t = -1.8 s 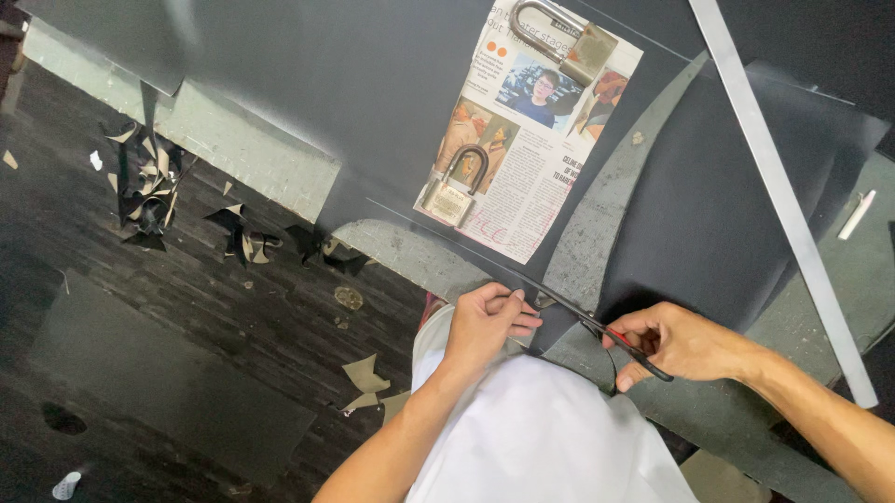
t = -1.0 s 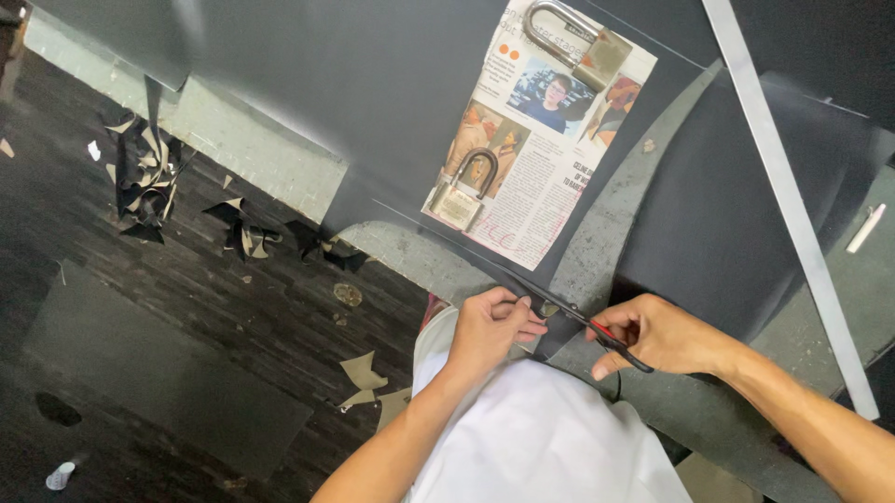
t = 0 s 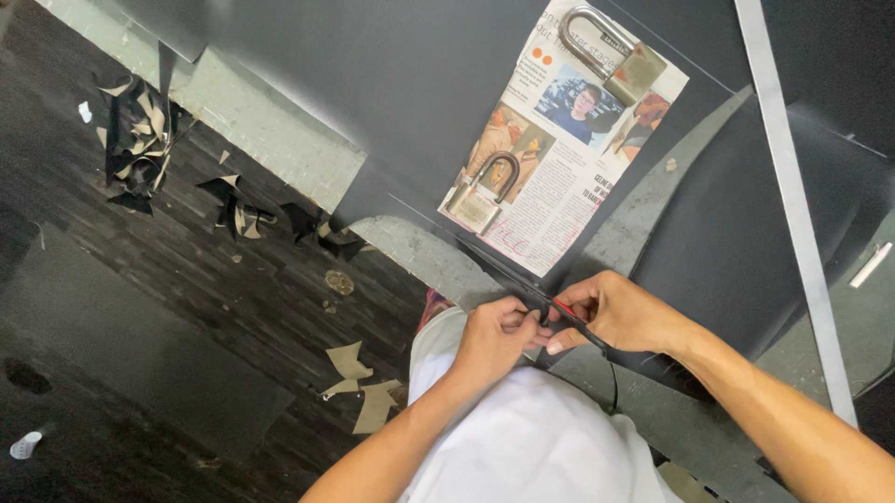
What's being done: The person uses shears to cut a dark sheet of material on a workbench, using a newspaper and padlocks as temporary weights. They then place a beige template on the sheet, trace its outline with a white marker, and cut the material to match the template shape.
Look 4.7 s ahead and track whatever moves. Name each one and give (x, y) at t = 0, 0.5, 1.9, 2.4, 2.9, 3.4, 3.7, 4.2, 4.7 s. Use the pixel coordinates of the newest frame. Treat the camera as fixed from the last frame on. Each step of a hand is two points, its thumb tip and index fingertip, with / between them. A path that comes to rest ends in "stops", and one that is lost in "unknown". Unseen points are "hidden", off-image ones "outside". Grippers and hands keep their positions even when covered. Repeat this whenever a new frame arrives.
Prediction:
shears with red and black handles: (538, 295) (513, 277) (529, 375) (512, 342) (524, 329) (527, 327) (536, 319) (548, 311) (561, 303)
left hand: (540, 316)/(546, 321) (538, 325)/(542, 317) (578, 256)/(628, 205) (568, 265)/(640, 190) (570, 263)/(642, 186) (572, 264)/(646, 185) (572, 264)/(645, 184) (567, 267)/(638, 187) (566, 264)/(639, 189)
right hand: (552, 350)/(557, 330) (525, 333)/(534, 315) (497, 425)/(500, 400) (461, 364)/(478, 354) (466, 345)/(484, 345) (472, 340)/(489, 344) (481, 331)/(497, 336) (496, 320)/(512, 325) (508, 314)/(523, 320)

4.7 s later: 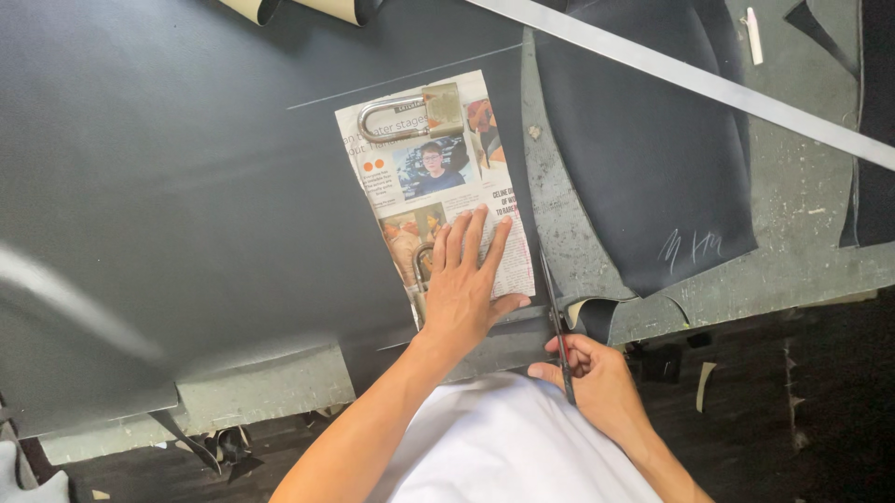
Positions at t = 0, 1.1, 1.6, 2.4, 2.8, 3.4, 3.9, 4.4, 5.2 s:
shears with red and black handles: (557, 319) (549, 278) (546, 263) (538, 226) (538, 206) (526, 171) (522, 145) (514, 131) (558, 308)
left hand: (525, 305)/(505, 219) (525, 302)/(501, 215) (528, 301)/(504, 217) (530, 299)/(500, 214) (533, 297)/(498, 210) (531, 295)/(494, 210) (527, 295)/(492, 206) (520, 285)/(483, 200) (431, 303)/(402, 259)
right hand: (533, 371)/(548, 357) (529, 336)/(543, 323) (527, 319)/(541, 308) (517, 278)/(532, 270) (518, 262)/(533, 254) (507, 222)/(519, 218) (502, 196)/(514, 193) (493, 183)/(506, 184) (546, 373)/(555, 354)

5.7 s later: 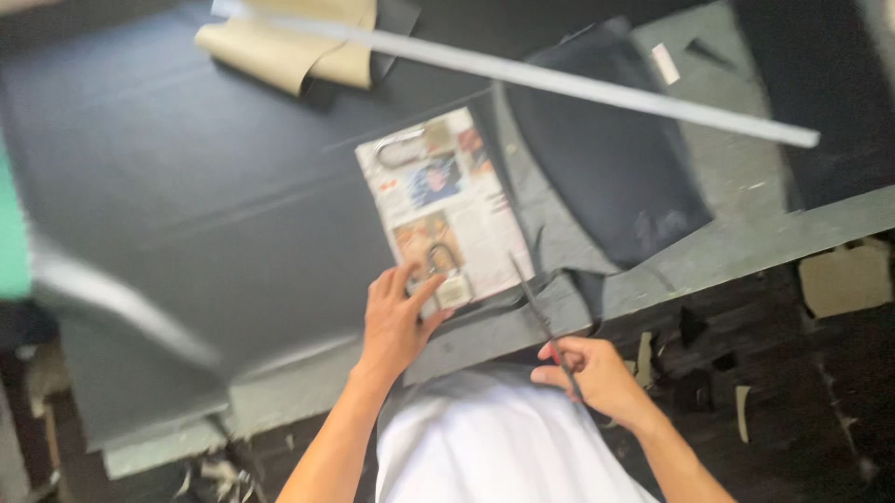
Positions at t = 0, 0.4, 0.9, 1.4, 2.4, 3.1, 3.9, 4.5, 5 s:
shears with red and black handles: (544, 326) (499, 345) (468, 364) (479, 369) (481, 368) (481, 368) (478, 376) (475, 374) (468, 376)
left hand: (450, 314)/(441, 276) (422, 309)/(431, 273) (416, 282)/(413, 258) (411, 286)/(422, 268) (402, 301)/(426, 268) (401, 305)/(428, 268) (402, 322)/(426, 287) (402, 331)/(427, 292) (401, 331)/(426, 291)
right hand: (534, 377)/(543, 365) (482, 394)/(491, 382) (468, 417)/(478, 403) (477, 420)/(482, 410) (483, 420)/(486, 410) (483, 423)/(487, 411) (477, 439)/(485, 420) (470, 435)/(480, 417) (458, 432)/(472, 414)

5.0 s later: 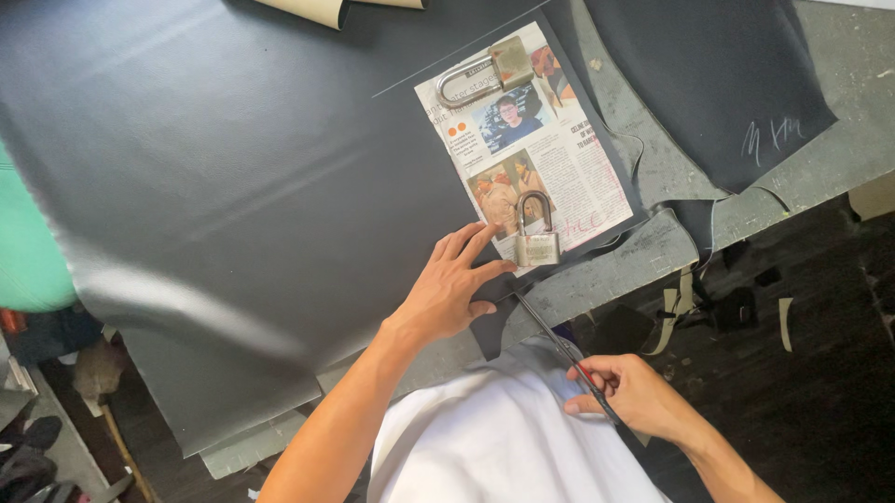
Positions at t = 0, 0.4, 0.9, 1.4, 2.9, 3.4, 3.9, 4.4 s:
shears with red and black handles: (564, 349) (555, 341) (540, 328) (534, 319) (515, 285) (505, 266) (487, 248) (469, 228)
left hand: (490, 314)/(513, 269) (491, 315)/(509, 256) (491, 317)/(482, 227) (496, 319)/(462, 206) (439, 211)/(445, 127) (419, 169)/(437, 115) (403, 167)/(428, 110) (393, 170)/(426, 109)
right hand: (568, 411)/(573, 387) (558, 402)/(564, 381) (542, 392)/(550, 369) (531, 379)/(541, 359) (510, 340)/(517, 326) (496, 319)/(504, 310) (477, 299)/(489, 293) (459, 278)/(473, 273)

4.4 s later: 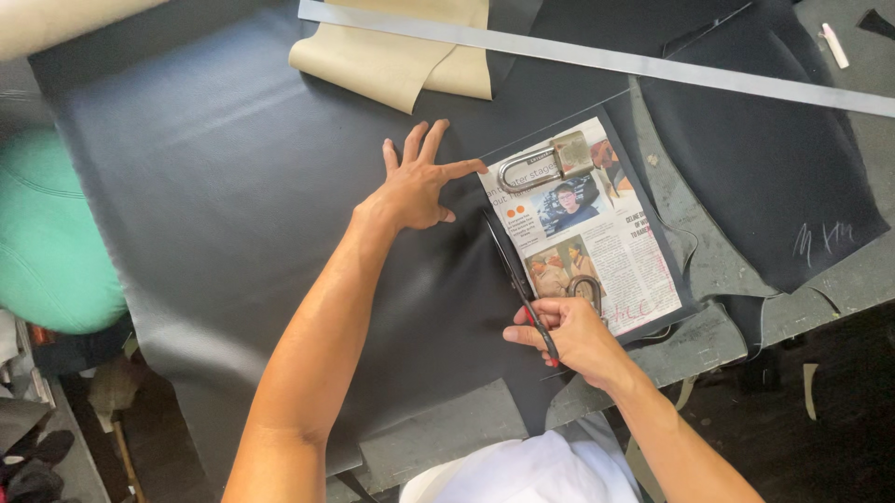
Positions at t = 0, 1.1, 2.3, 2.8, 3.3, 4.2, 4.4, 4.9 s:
shears with red and black handles: (519, 286) (499, 227) (691, 130) (660, 73) (655, 70) (598, 98) (579, 110) (537, 137)
left hand: (446, 223)/(484, 170) (439, 209)/(477, 152) (584, 165)/(512, 133) (605, 186)/(518, 158) (607, 189)/(522, 163) (608, 189)/(521, 168) stops
right hand: (507, 335)/(518, 330) (475, 270)/(484, 267) (712, 174)/(700, 177) (721, 97)/(697, 89) (713, 90)/(692, 83) (656, 120)/(627, 115) (637, 133)/(606, 121) (593, 159)/(573, 145)

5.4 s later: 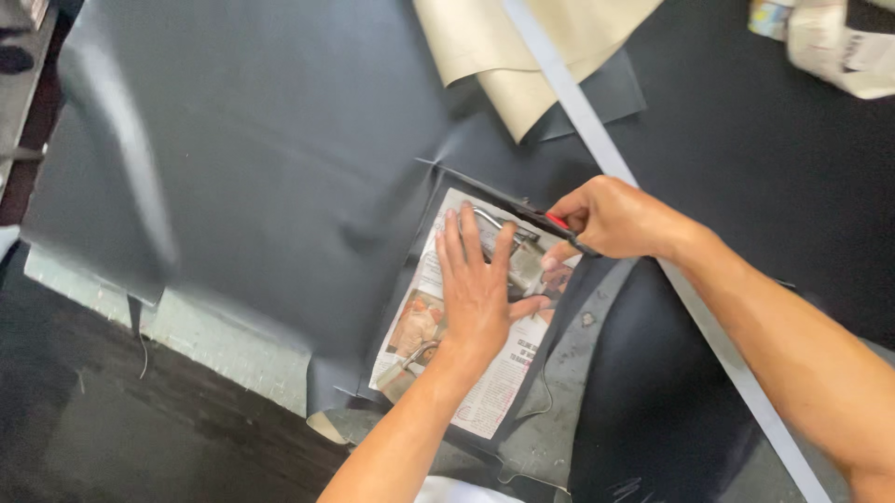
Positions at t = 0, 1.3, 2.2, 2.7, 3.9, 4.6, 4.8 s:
shears with red and black handles: (531, 214) outside stops
newspaper template: (475, 313) (475, 313) (503, 309) (503, 247) (513, 199) stops
metal padlock: (404, 374) (443, 435) outside stops
white marker: (805, 387) (805, 387) (824, 497) (565, 436) (517, 409) (544, 430) (561, 449)
left hand: (549, 309)/(508, 224) (448, 401)/(444, 365) (480, 321)/(453, 269) (459, 247)/(453, 248) (436, 410)/(509, 373) (443, 414)/(522, 380) (447, 415)/(526, 381)
right hand: (546, 266)/(547, 235) (827, 493)/(858, 487) outside (558, 472)/(565, 450) (506, 451)/(510, 432) (538, 461)/(543, 447) (559, 470)/(564, 457)

